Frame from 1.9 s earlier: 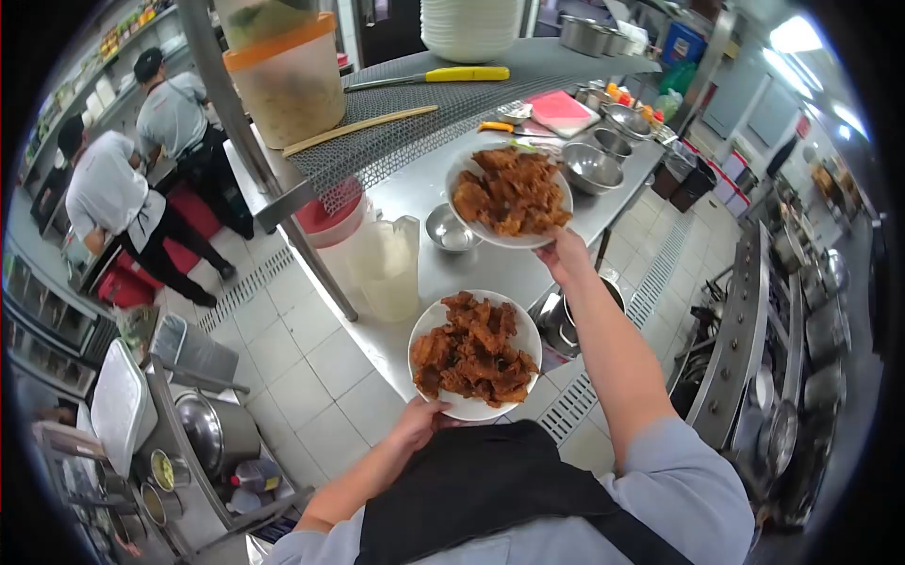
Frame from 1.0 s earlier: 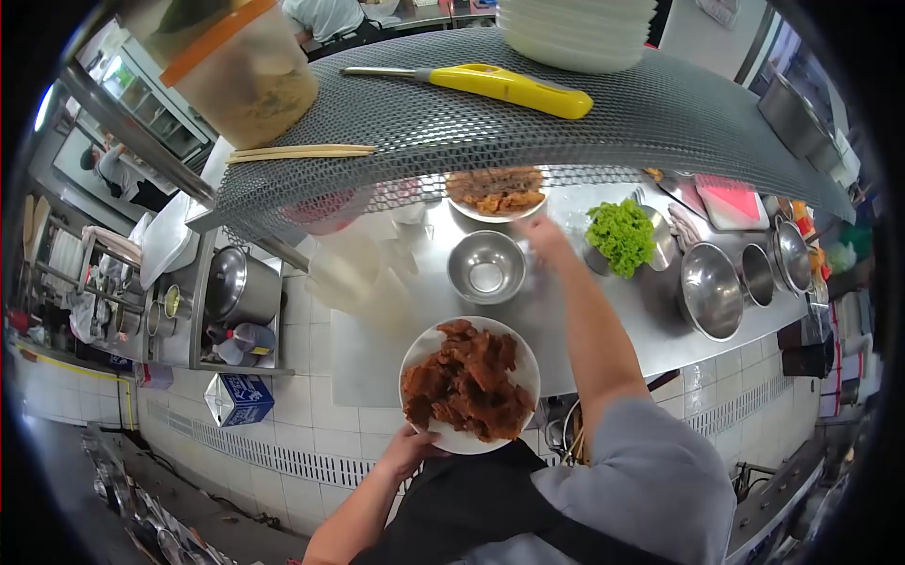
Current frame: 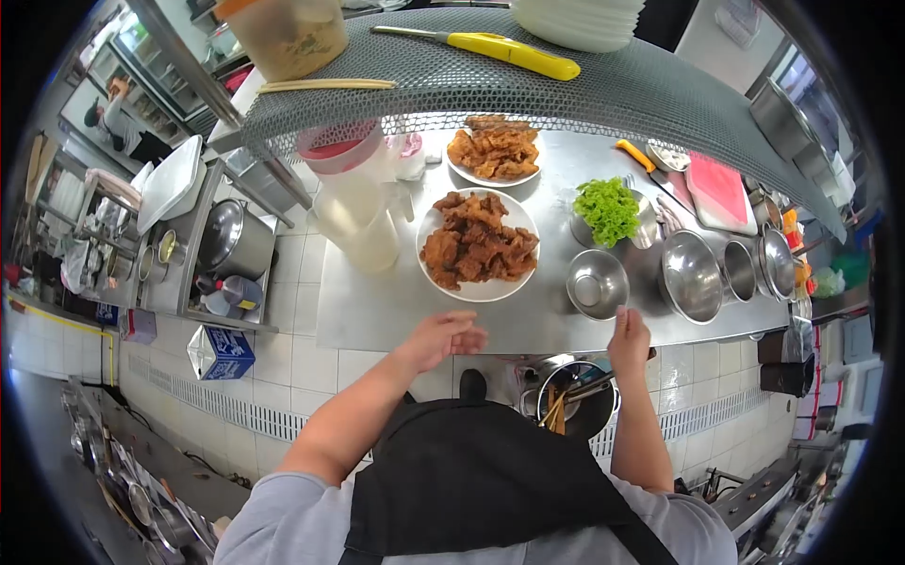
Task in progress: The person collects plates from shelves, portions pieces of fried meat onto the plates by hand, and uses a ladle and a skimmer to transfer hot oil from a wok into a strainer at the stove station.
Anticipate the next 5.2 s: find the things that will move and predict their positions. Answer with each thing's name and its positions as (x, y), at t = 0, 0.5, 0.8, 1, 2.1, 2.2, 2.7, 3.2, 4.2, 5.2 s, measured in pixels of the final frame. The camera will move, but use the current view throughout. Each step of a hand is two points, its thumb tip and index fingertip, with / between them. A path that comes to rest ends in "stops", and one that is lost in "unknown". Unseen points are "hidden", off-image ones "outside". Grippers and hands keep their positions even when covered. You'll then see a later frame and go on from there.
small piece of fried meat: hidden hidden hidden hidden (525, 224) (527, 226) (510, 252) (534, 248) (227, 365) hidden
left hand: (461, 318)/(471, 314) (381, 362)/(385, 348) (335, 421)/(328, 413) (342, 472)/(333, 467) (345, 393)/(341, 379) (371, 360)/(367, 341) (496, 276)/(496, 257) (490, 271)/(491, 250) (235, 388)/(211, 368) (197, 476)/(201, 482)
right hand: (617, 308)/(618, 326) (437, 368)/(424, 349) (455, 369)/(448, 351) (484, 251)/(488, 249) (542, 215)/(547, 219) (545, 215)/(551, 222) (510, 262)/(515, 262) (550, 246)/(547, 250) (243, 376)/(231, 360) (171, 391)/(175, 384)

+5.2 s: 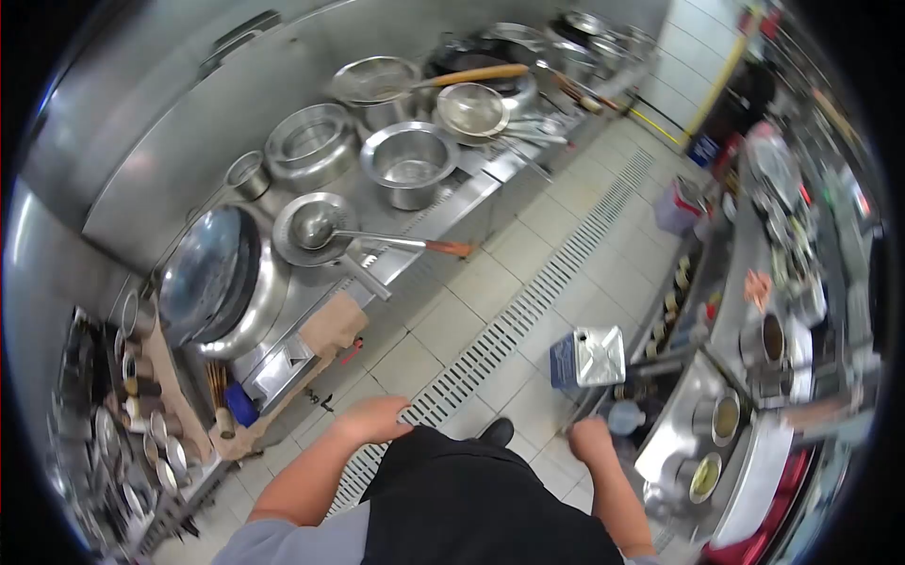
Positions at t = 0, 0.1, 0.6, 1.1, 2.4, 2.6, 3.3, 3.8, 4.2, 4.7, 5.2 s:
fine mesh skimmer with metal handle: (471, 110) (471, 110) (471, 110) (513, 90) (474, 42) (486, 57) (490, 55) (459, 1) (491, 15) (573, 44) (575, 44)
left hand: (410, 424)/(407, 401) (387, 406)/(379, 386) (466, 268)/(460, 253) (548, 166)/(538, 161) (622, 205)/(616, 215) (646, 248)/(642, 257) (592, 268)/(590, 272) (623, 241)/(621, 246) (633, 229)/(630, 234) (590, 228)/(587, 234) (627, 286)/(622, 291)
right hand: (556, 427)/(562, 428) (556, 406)/(562, 415) (556, 198)/(568, 189) (582, 141)/(586, 145) (545, 38)/(542, 38) (552, 49)/(552, 49) (563, 57)/(565, 59) (527, 19)/(521, 17) (551, 32)/(546, 33) (617, 74)/(617, 77) (595, 105)/(591, 96)

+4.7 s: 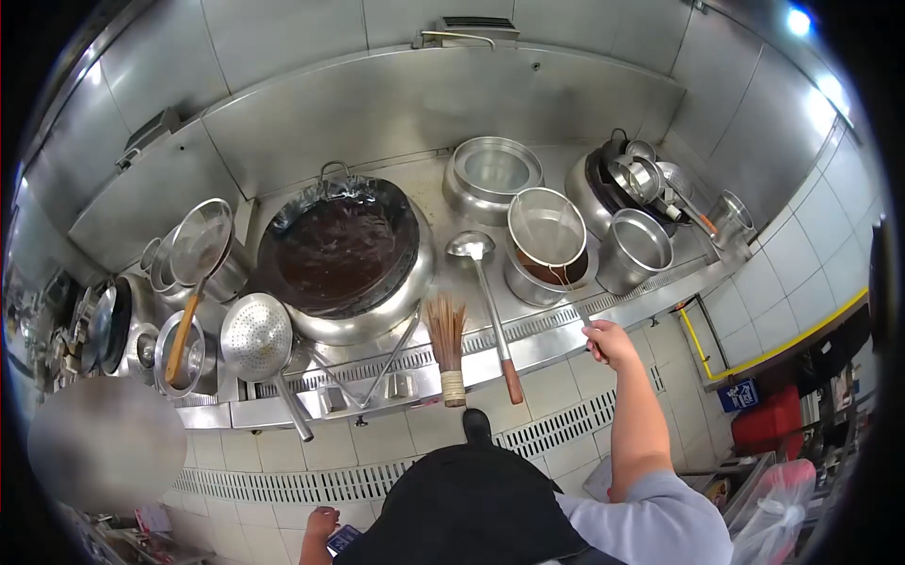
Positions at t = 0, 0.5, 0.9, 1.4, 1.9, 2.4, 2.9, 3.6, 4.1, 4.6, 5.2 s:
steel ladle with wooden handle: (492, 311) (495, 305) (474, 234) (389, 249) (368, 268) (361, 278) (369, 279) (505, 237) (579, 272) (542, 236) (507, 187)
left hand: (336, 512)/(335, 512) outside outside (373, 548)/(370, 547) outside/(395, 564) (381, 562)/(376, 559) (372, 557)/(368, 555) (367, 551)/(363, 549) (368, 549)/(359, 543) (354, 540)/(349, 534) (380, 556)/(379, 557)
right hand: (584, 330)/(585, 331) (507, 364)/(517, 344) (485, 319)/(488, 312) (411, 286)/(415, 289) (388, 271)/(381, 287) (379, 291)/(373, 303) (386, 292)/(387, 300) (545, 262)/(518, 270) (584, 301)/(583, 308) (558, 294)/(560, 296) (511, 187)/(514, 189)

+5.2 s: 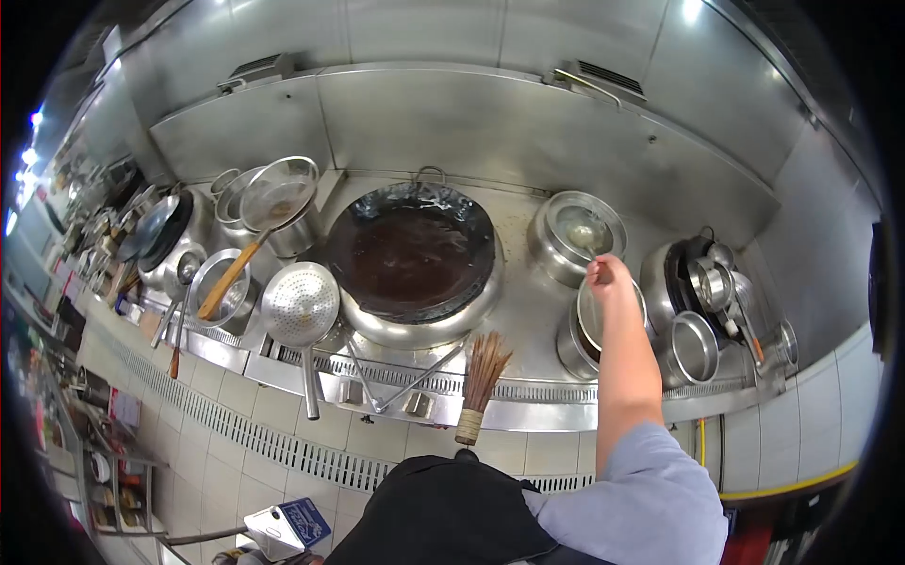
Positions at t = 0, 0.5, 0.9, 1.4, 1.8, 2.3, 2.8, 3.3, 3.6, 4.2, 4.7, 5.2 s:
steel ladle with wooden handle: (591, 254) (590, 223) (614, 219) (581, 245) (574, 185) (549, 342) (515, 378) hidden hidden hidden hidden hidden
left hand: (328, 542)/(327, 542) (326, 531)/(327, 531) (329, 530)/(326, 525) outside/(332, 561) outside (325, 554)/(321, 551) (271, 509)/(279, 505) (205, 533)/(213, 509) outside outside (175, 511)/(186, 503) (113, 400)/(104, 390)
right hand: (595, 257)/(597, 260) (591, 228)/(594, 232) (608, 266)/(609, 263) (585, 247)/(591, 251) (577, 218)/(577, 222) (544, 407)/(556, 386) (518, 411)/(528, 398) (317, 466)/(303, 452) (266, 497)/(259, 501) (266, 510)/(259, 506) (139, 501)/(121, 484) (107, 387)/(109, 411)

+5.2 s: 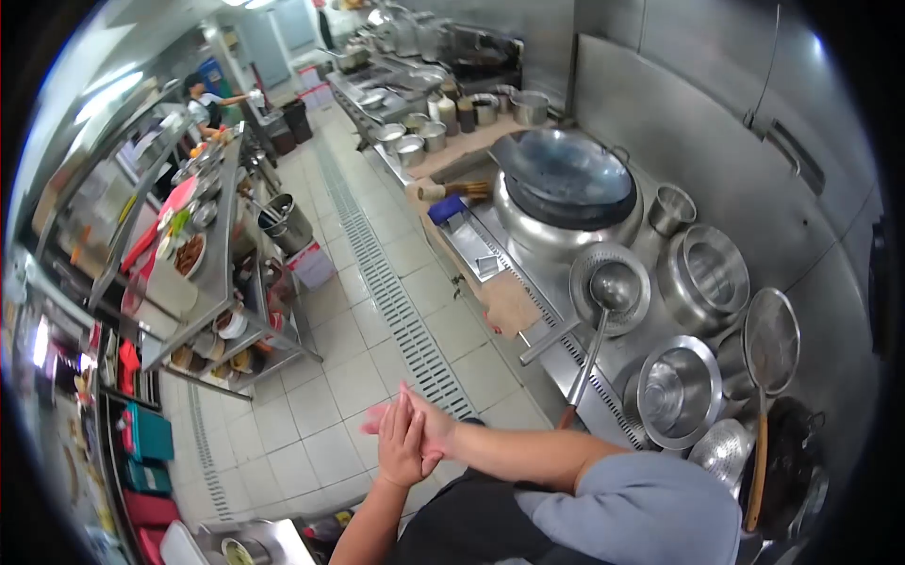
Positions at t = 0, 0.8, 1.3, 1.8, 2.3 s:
left hand: (429, 439)/(414, 408) (314, 336)/(311, 346) (256, 441)/(245, 444) outside outside
right hand: (405, 383)/(373, 405) (422, 283)/(423, 291) (339, 271)/(343, 276) (293, 355)/(295, 355) (278, 383)/(278, 377)

